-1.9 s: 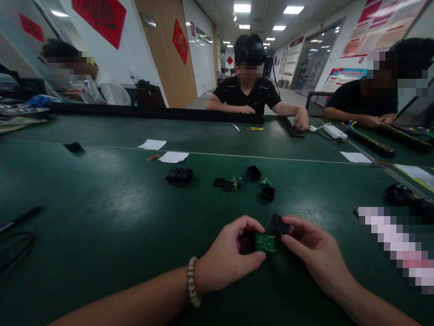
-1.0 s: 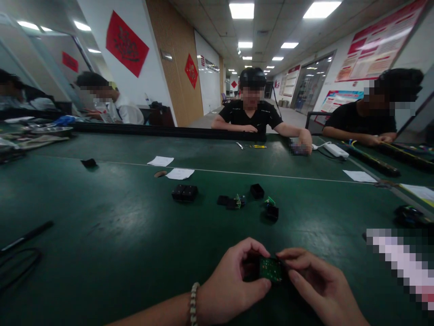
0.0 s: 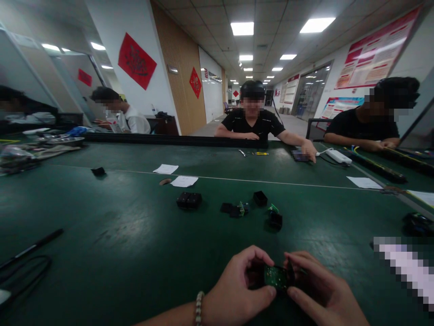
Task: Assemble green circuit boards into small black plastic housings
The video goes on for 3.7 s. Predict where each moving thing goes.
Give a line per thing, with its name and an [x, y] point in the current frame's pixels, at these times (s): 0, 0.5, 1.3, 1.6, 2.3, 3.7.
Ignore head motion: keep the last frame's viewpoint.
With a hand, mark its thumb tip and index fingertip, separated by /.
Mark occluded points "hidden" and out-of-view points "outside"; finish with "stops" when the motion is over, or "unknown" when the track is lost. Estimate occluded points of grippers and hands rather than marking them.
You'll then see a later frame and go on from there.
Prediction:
flat black plastic cover: [289, 270] [287, 278] [279, 282] stops
left hand: [276, 300]/[273, 268] [277, 303]/[276, 271] [279, 309]/[278, 276] [279, 309]/[279, 276] [280, 312]/[277, 274] [283, 307]/[278, 277]
right hand: [291, 288]/[283, 260] [293, 294]/[282, 272] [290, 295]/[276, 269] [289, 300]/[278, 275] [286, 303]/[280, 280] [287, 298]/[278, 282]

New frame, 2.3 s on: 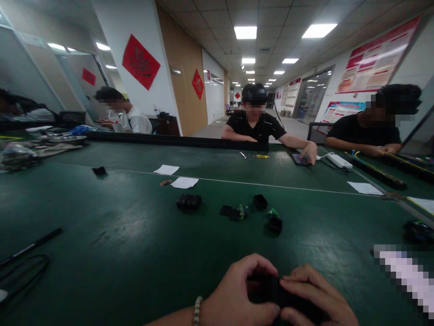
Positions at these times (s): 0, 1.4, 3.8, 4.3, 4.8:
left hand: [278, 320]/[276, 280] [281, 315]/[277, 283] [276, 308]/[276, 284] [277, 308]/[276, 284] [280, 299]/[278, 288]

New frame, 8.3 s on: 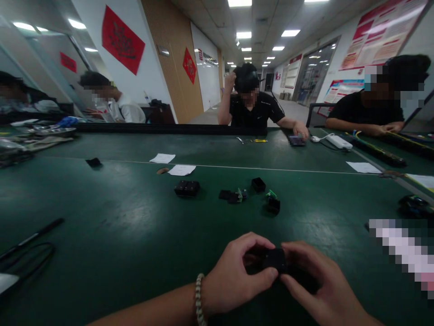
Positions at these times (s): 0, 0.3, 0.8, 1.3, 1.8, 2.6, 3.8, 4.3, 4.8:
black housing with green circuit board: [273, 261] [271, 263] [270, 269] [268, 269] [268, 271] [269, 269] [277, 257] [275, 255] [272, 260]
flat black plastic cover: [275, 260] [273, 262] [272, 268] [271, 268] [271, 270] [272, 267] [280, 251] [278, 252] [274, 260]
left hand: [277, 276]/[276, 252] [276, 277]/[280, 255] [271, 286]/[276, 261] [273, 288]/[276, 264] [274, 293]/[278, 265] [279, 286]/[280, 264] [278, 288]/[276, 246] [272, 278]/[279, 254] [270, 277]/[277, 250]
right hand: [287, 272]/[280, 252] [287, 275]/[280, 260] [282, 286]/[277, 266] [285, 282]/[273, 267] [287, 286]/[276, 266] [285, 282]/[276, 266] [289, 259]/[287, 251] [288, 263]/[286, 261] [291, 267]/[281, 259]

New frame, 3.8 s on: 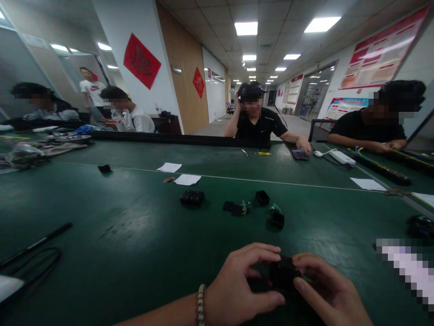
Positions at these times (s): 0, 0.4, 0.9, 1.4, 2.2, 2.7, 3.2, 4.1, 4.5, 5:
flat black plastic cover: [286, 269] [284, 270] [280, 278] [280, 277] [278, 278] [277, 278] [279, 278] [279, 277] [277, 278] [276, 279]
left hand: [284, 310]/[282, 264] [278, 299]/[285, 273] [276, 299]/[283, 268] [276, 301]/[280, 269] [273, 296]/[278, 273] [278, 296]/[281, 271] [280, 299]/[282, 270] [279, 298]/[282, 269] [280, 297]/[281, 271] [281, 300]/[285, 272]
right hand: [295, 279]/[293, 270] [294, 284]/[292, 280] [298, 288]/[287, 278] [297, 290]/[283, 278] [291, 290]/[279, 278] [291, 289]/[279, 276] [293, 289]/[284, 280] [293, 288]/[286, 287] [292, 287]/[285, 288] [289, 291]/[284, 289]

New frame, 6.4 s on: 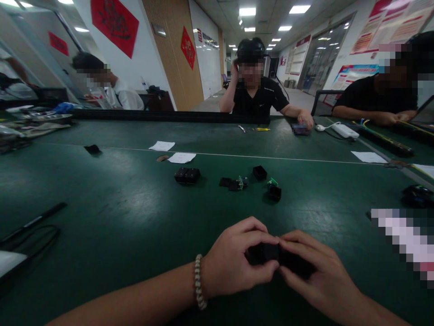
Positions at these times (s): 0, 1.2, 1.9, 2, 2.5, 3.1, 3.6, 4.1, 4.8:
black housing with green circuit board: [270, 254] [267, 249] [269, 249] [269, 249] [270, 246] [229, 207] [205, 181] [200, 176] [198, 174]
flat black plastic cover: [271, 252] [268, 247] [271, 246] [271, 247] [272, 244] [231, 205] [205, 178] [201, 173] [198, 171]
left hand: [275, 269]/[282, 244] [281, 272]/[280, 243] [276, 258]/[275, 239] [275, 257]/[276, 240] [272, 262]/[274, 240] [236, 212]/[232, 206] [211, 183]/[207, 180] [206, 178]/[201, 174] [224, 187]/[227, 182]
right hand: [285, 263]/[273, 248] [287, 264]/[275, 253] [290, 260]/[279, 255] [289, 260]/[278, 254] [284, 255]/[280, 247] [286, 250]/[279, 245] [284, 250]/[279, 248] stops

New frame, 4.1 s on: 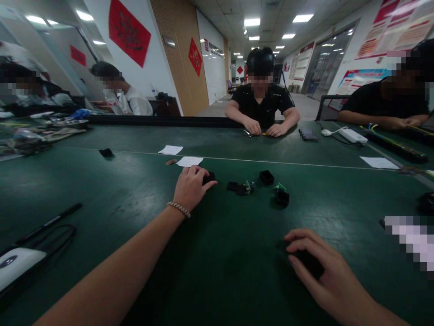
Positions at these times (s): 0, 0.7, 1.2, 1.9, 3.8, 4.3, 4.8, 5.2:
empty black plastic housing: [267, 177] [267, 177] [268, 177] [272, 228] [286, 257] [286, 256] [281, 260] [279, 259]
left hand: [214, 181]/[208, 177] [232, 190]/[234, 186] [272, 184]/[270, 181] [270, 226]/[269, 230] unknown
right hand: [295, 257]/[289, 255] [294, 257]/[287, 256] [295, 256]/[287, 257] [297, 252]/[290, 242] [292, 278]/[292, 274] [290, 278]/[292, 274] [293, 274]/[293, 270] [295, 273]/[294, 264]

